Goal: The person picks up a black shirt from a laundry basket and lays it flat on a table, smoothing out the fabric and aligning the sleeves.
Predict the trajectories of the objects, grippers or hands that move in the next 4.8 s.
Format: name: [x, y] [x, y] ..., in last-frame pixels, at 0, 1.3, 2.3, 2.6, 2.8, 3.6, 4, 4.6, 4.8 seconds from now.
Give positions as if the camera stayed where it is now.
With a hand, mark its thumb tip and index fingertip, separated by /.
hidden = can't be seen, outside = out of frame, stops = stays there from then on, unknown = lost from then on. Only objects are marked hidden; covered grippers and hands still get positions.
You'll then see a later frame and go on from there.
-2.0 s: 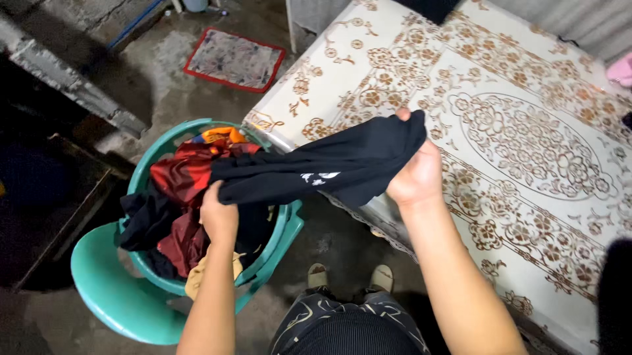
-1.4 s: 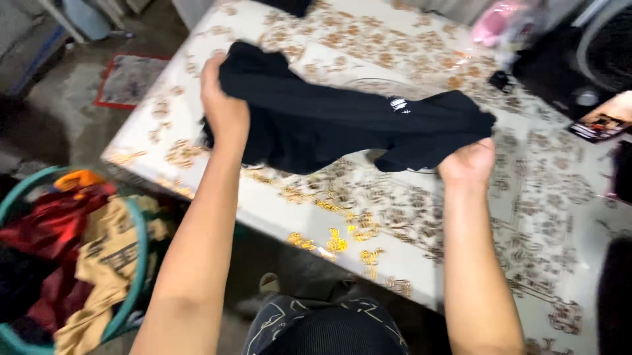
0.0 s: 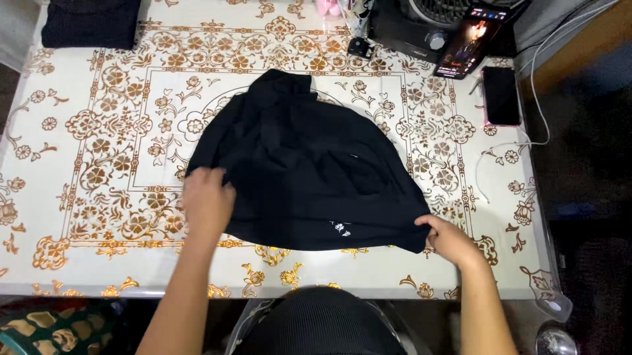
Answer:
black shirt with white print: [301, 173] [291, 169] [283, 167] [281, 167] [281, 165] [284, 172] [287, 173] [300, 173] [300, 174]
left hand: [229, 186]/[223, 171] [325, 206]/[325, 195] [289, 185]/[296, 175] [309, 209]/[306, 205] [299, 185]/[303, 188] [269, 174]/[283, 168] [252, 196]/[249, 188] [238, 180]/[249, 176] [249, 187]/[248, 177]
right hand: [430, 242]/[416, 226] [319, 207]/[320, 202] [360, 151]/[344, 155] [346, 148]/[335, 148] [338, 174]/[334, 170] [280, 185]/[262, 180] [354, 171]/[341, 169] [439, 146]/[441, 144] [443, 147]/[446, 148]

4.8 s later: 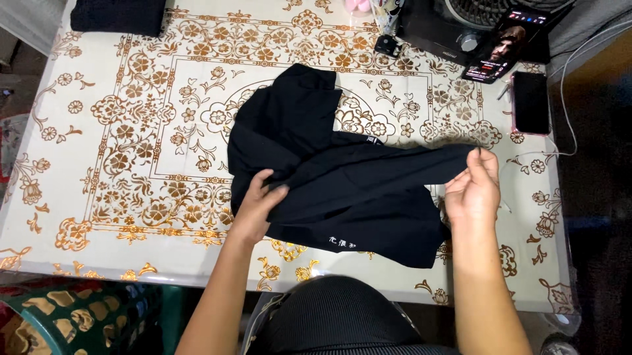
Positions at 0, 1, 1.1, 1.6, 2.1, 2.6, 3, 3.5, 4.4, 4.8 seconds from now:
black shirt with white print: [326, 173] [319, 164] [316, 164] [320, 159] [317, 159] [316, 163] [314, 165] [314, 165] [308, 153] [321, 169]
left hand: [275, 183]/[272, 172] [325, 187]/[318, 170] [341, 190]/[340, 172] [316, 173]/[321, 162] [321, 177]/[330, 170] [327, 203]/[336, 201] [288, 175]/[293, 160] [302, 189]/[309, 186] [349, 208]/[344, 184] [309, 155]/[307, 149]
right hand: [475, 153]/[477, 154] [384, 173]/[383, 171] [359, 186]/[359, 181] [340, 221]/[343, 216] [339, 202]/[333, 196] [365, 177]/[377, 174] [367, 192]/[374, 196] [388, 164]/[395, 173] [363, 171]/[363, 158] [361, 199]/[380, 183]

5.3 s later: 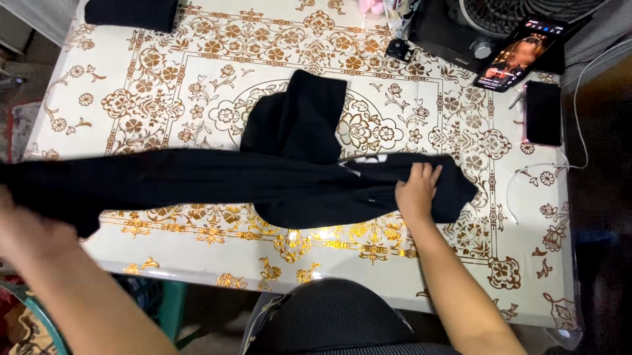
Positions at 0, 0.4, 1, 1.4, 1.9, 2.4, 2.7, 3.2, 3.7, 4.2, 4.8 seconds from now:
black shirt with white print: [296, 173] [302, 182] [300, 175] [301, 173] [287, 175] [282, 176] [309, 186] [290, 180] [296, 186] [295, 187] [288, 176]
left hand: outside/[14, 151] [147, 216]/[140, 222] [375, 184]/[389, 160] [359, 175]/[372, 160] [340, 168]/[351, 151] [344, 199]/[343, 181] [342, 155]/[352, 145] [348, 166]/[350, 178] [346, 189]/[355, 190] [349, 186]/[365, 188] [336, 181]/[340, 196]
right hand: [400, 183]/[413, 164] [397, 179]/[399, 157] [393, 185]/[393, 173] [362, 192]/[379, 175] [373, 185]/[366, 176] [382, 184]/[380, 175] [363, 199]/[354, 187] [397, 178]/[373, 171] [385, 185]/[356, 178] [381, 197]/[353, 191] [401, 195]/[408, 180]

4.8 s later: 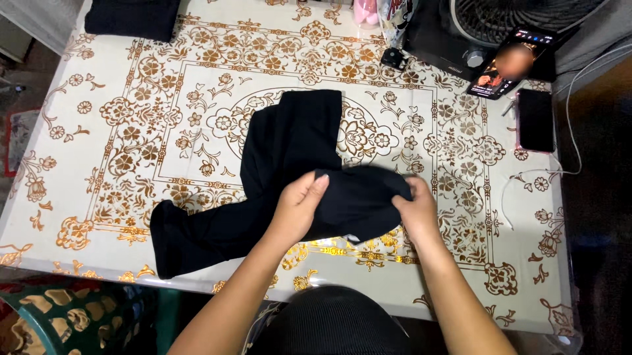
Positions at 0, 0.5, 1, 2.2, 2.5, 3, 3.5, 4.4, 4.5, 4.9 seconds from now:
black shirt with white print: [281, 177] [299, 189] [290, 188] [287, 185] [299, 173] [324, 193] [327, 198] [348, 193] [325, 188] [304, 195]
left hand: [327, 181]/[331, 196] [277, 153]/[289, 164] [215, 141]/[226, 163] [362, 219]/[352, 199] [344, 210]/[338, 206] [331, 215]/[320, 186] [311, 211]/[306, 191] [330, 178]/[328, 160] [454, 273]/[477, 244] [346, 224]/[340, 204]
right hand: [394, 197]/[401, 181] [404, 196]/[406, 191] [411, 184]/[399, 185] [403, 186]/[404, 180] [448, 176]/[440, 170] [494, 174]/[491, 172] [549, 193]/[543, 190] [533, 189]/[543, 198] [496, 187]/[500, 188] [451, 191]/[472, 179]

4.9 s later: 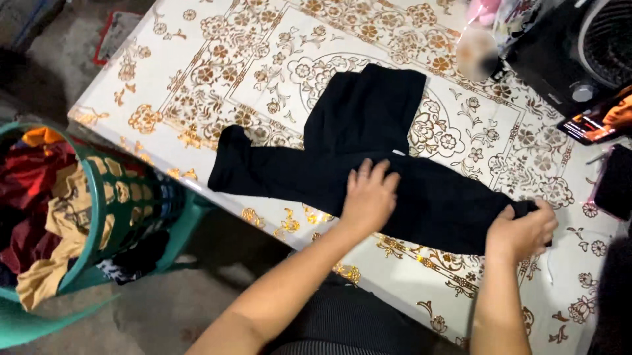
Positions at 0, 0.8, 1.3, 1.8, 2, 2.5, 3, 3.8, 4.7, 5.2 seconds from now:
black shirt with white print: [360, 163] [362, 169] [390, 178] [384, 189] [417, 175] [383, 168] [381, 172] [368, 164] [376, 176] [388, 148]
left hand: [396, 198]/[397, 177] [401, 186]/[401, 172] [426, 218]/[431, 221] [354, 119]/[364, 129] [285, 84]/[302, 83] [216, 70]/[227, 55] [302, 127]/[287, 112] [261, 101]/[269, 98] [294, 141]/[284, 150] [331, 86]/[342, 92]
right hand: [507, 210]/[535, 205] [387, 179]/[378, 181] [394, 157]/[385, 147] [487, 181]/[466, 174] outside outside [523, 219]/[546, 222] [565, 228]/[584, 223] [532, 222]/[516, 213] [478, 163]/[476, 179]

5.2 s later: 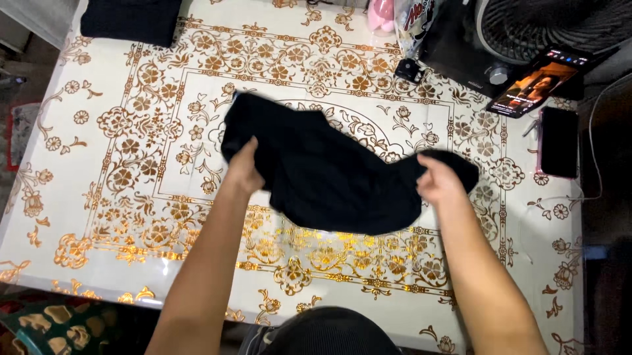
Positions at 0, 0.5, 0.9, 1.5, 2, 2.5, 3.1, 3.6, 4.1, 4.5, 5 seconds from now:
black shirt with white print: [336, 173] [341, 53] [301, 141] [290, 161] [305, 180] [286, 192] [260, 182] [259, 178] [264, 170] [242, 186] [243, 186]
right hand: [425, 155]/[427, 171] [579, 80]/[584, 74] [477, 188]/[483, 181] [474, 209]/[480, 212] [485, 237]/[491, 229] [393, 208]/[400, 192] [162, 192]/[145, 185] [220, 185]/[213, 180] [210, 194]/[212, 184] [140, 194]/[147, 185] [135, 196]/[146, 187]

